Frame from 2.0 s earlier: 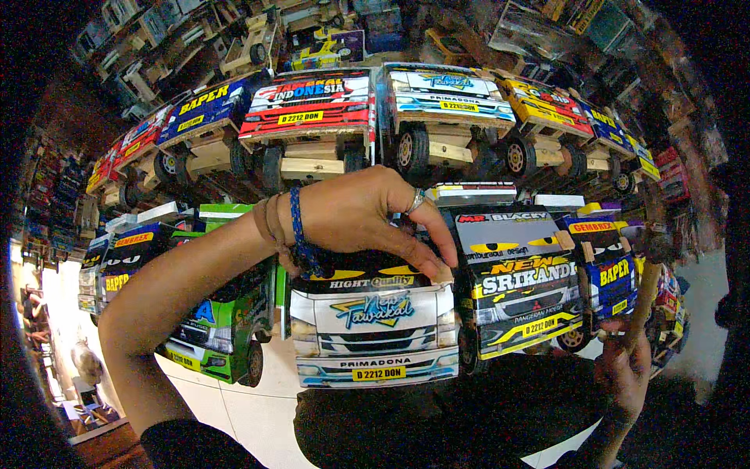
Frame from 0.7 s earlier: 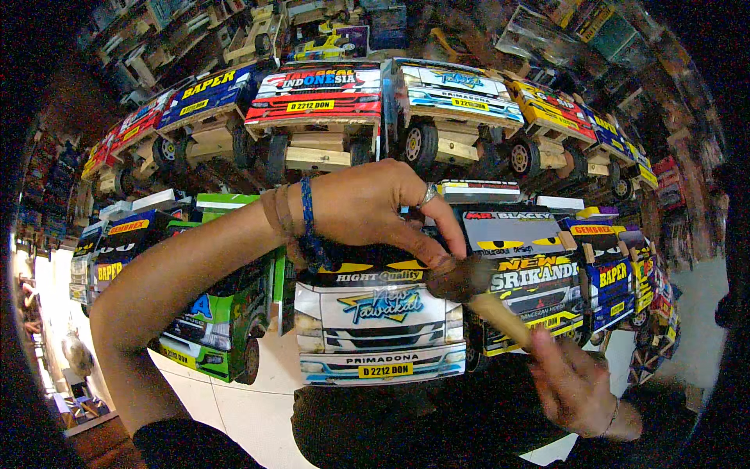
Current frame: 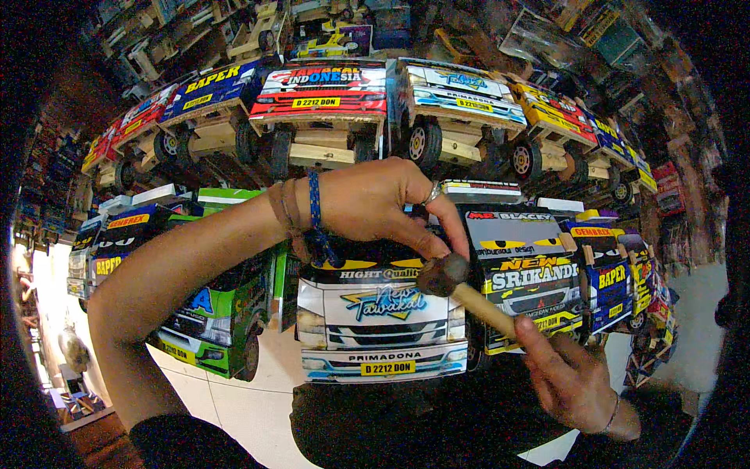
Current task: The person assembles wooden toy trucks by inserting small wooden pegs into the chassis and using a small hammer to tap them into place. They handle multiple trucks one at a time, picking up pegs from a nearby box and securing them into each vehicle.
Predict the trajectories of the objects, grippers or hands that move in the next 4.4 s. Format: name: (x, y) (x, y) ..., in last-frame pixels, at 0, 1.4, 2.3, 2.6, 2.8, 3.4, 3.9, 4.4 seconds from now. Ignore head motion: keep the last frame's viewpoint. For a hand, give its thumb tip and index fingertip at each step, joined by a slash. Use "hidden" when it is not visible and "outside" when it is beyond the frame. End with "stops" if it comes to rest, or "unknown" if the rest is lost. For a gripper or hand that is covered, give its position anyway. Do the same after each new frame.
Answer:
hammer with wooden handle: (486, 311) (586, 388) (565, 395) (579, 398) (618, 389) (696, 365) (658, 349) (655, 316)
wooden box of small parts: hidden (602, 375) (578, 385) stops
small wooden piece: hidden hidden hidden (581, 370) (620, 361) (627, 284) (508, 199) (474, 237)
left hand: (442, 264)/(457, 252) (357, 201)/(378, 193) (337, 182)/(353, 184) (341, 175)/(351, 172) (485, 155)/(470, 160) (626, 282)/(629, 253) (516, 189)/(506, 178) (469, 251)/(479, 225)
right hand: (539, 365)/(528, 322) (579, 361)/(589, 357) (565, 370)/(565, 372) (581, 370)/(579, 378) (624, 363)/(616, 370) (683, 345)/(691, 327) (626, 355)/(615, 348) (625, 342)/(611, 340)

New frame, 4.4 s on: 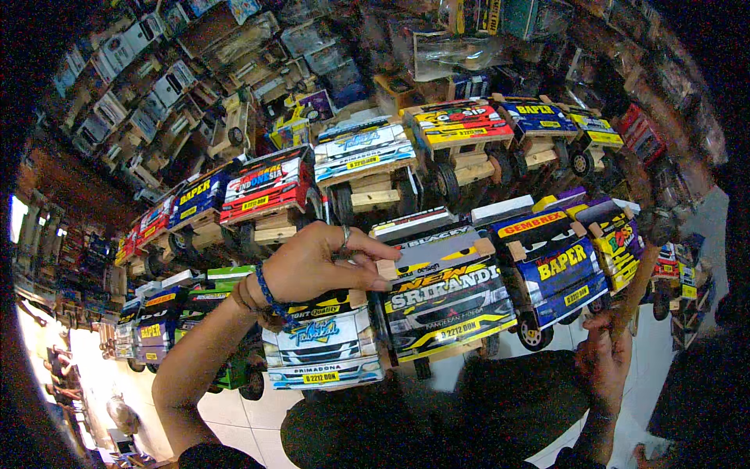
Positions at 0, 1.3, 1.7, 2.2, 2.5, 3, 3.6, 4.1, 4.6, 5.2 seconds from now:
hammer with wooden handle: (637, 285) (545, 257) (497, 283) (483, 279) (484, 277) (478, 281) (560, 242) (666, 347) (608, 393) (662, 350)
left hand: (381, 281)/(393, 257) (375, 283)/(390, 267) (377, 283)/(390, 266) (380, 290)/(392, 265) (381, 291)/(393, 265) (383, 291)/(394, 266) (381, 290)/(392, 266) (350, 279)/(350, 257) (346, 260)/(346, 246) (446, 221)/(447, 209)
right hand: (604, 325)/(591, 326) (555, 319)/(552, 289) (530, 335)/(523, 286) (531, 325)/(511, 282) (535, 324)/(516, 282) (536, 315)/(509, 273) (578, 304)/(576, 253) (672, 314)/(668, 331) (608, 363)/(609, 367) (641, 343)/(643, 336)

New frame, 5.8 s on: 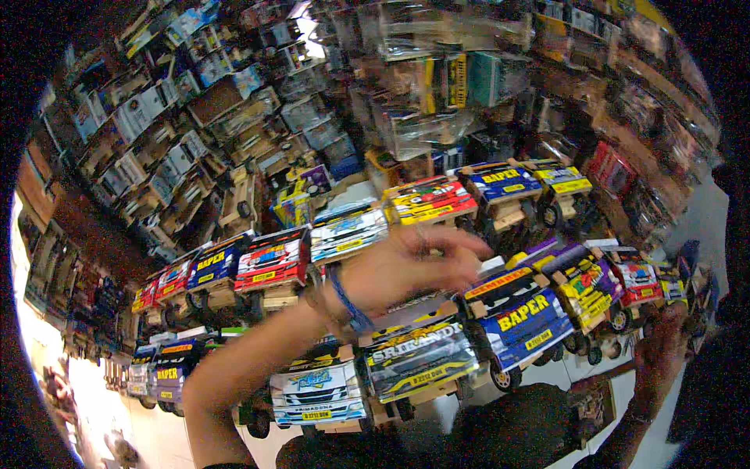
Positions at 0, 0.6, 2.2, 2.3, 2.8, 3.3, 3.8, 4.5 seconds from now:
hammer with wooden handle: (674, 322) (647, 342) (407, 192) (408, 192) (392, 210) (363, 210) (356, 202) (350, 204)
small wooden piece: (483, 265) (322, 225) (330, 236) (330, 236) (333, 235) (334, 235) (336, 233) (338, 230)
left hand: (467, 277)/(481, 254) (312, 218)/(317, 218) (315, 224)/(321, 221) (315, 225)/(321, 223) (317, 223)/(323, 222) stops
right hand: (660, 324)/(664, 308) (629, 341)/(640, 323) (407, 219)/(407, 209) (408, 219)/(409, 210) (402, 232)/(407, 220) (389, 223)/(377, 201) (388, 229)/(367, 202) (382, 231)/(357, 203)

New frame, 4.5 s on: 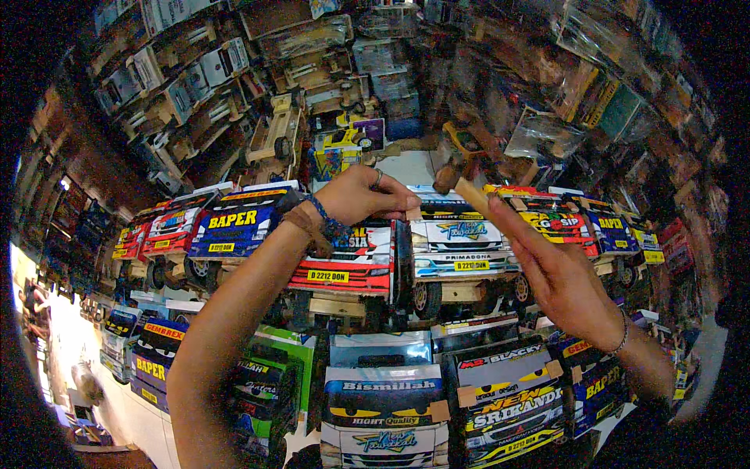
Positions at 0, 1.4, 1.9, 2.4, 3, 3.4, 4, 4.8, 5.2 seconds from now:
hammer with wooden handle: (486, 206) (583, 452) (605, 468) (637, 455) (652, 425) (635, 407) (611, 414) (544, 429) (515, 422)
small wooden piece: hidden hidden (610, 442) (626, 449) (356, 391) (330, 398) stops
left hand: (413, 203)/(414, 205) (310, 170)/(319, 153) (369, 130)/(372, 115) outside/(645, 441) (361, 415)/(377, 377) (324, 410)/(335, 390) (322, 407)/(333, 390) (328, 404)/(333, 392) (329, 403)/(332, 392)
right hand: (517, 259)/(499, 210) (585, 441)/(587, 444) (612, 442)/(607, 446) (627, 449)/(625, 435) (659, 416)/(674, 384) (599, 432)/(609, 410) (572, 445)/(581, 423) outside/(521, 440) outside/(513, 437)

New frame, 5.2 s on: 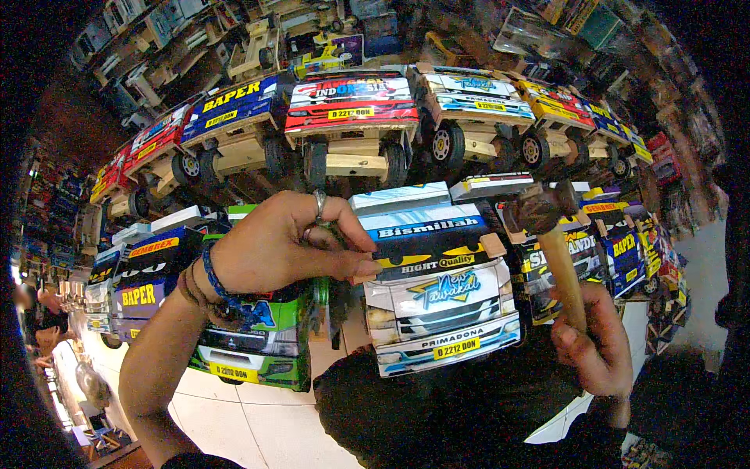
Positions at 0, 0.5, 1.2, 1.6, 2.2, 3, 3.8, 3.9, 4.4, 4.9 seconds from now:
hammer with wooden handle: (562, 272) (497, 297) (481, 293) (508, 277) (481, 293) (471, 303) (693, 300) (681, 332) (582, 393) (525, 412)
left hand: (364, 265)/(364, 254) (364, 265)/(365, 254) (369, 266)/(367, 258) (372, 270)/(368, 258) (372, 271)/(368, 258) (374, 268)/(367, 256) (367, 271)/(371, 252) (367, 289)/(375, 259) (341, 317)/(360, 252) (331, 307)/(345, 246)
right hand: (561, 331)/(561, 295) (545, 344)/(531, 290) (541, 346)/(520, 293) (540, 340)/(524, 290) (537, 343)/(510, 296) (537, 352)/(500, 309) (668, 315)/(675, 277) (675, 323)/(680, 294) (566, 380)/(564, 387) (520, 384)/(519, 385)

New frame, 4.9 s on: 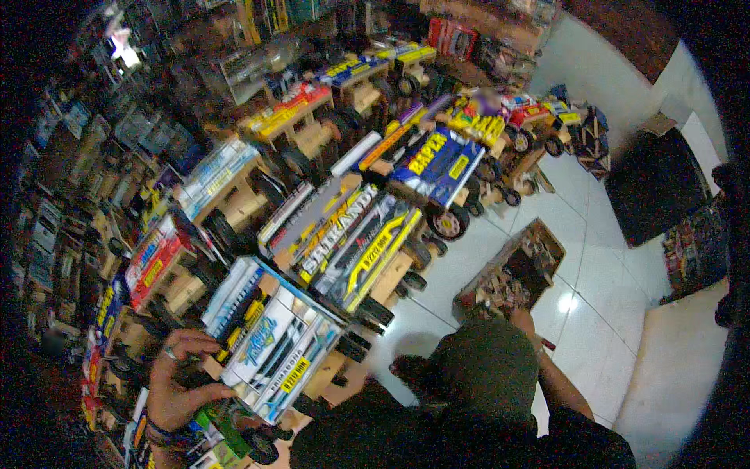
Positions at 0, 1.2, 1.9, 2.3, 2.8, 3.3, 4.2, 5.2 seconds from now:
hammer with wooden handle: (533, 333) (496, 300) (529, 259) (537, 179) (543, 135) (357, 79) (194, 197) (202, 209)
small wooden piece: hidden hidden (521, 255) (142, 212) (183, 208) (186, 213) (191, 213) hidden
left hand: (234, 395)/(211, 352) (167, 372)/(155, 342) (504, 267)/(509, 210) (131, 205)/(142, 196) (178, 210)/(189, 200) (180, 213)/(191, 206) (181, 218)/(193, 209) (179, 214)/(190, 202)
right hand: (505, 318)/(506, 319) (480, 303)/(486, 302) (505, 280)/(495, 259) (519, 174)/(524, 148) (516, 180)/(518, 160) (346, 152)/(359, 146) (222, 202)/(205, 180) (243, 212)/(210, 195)

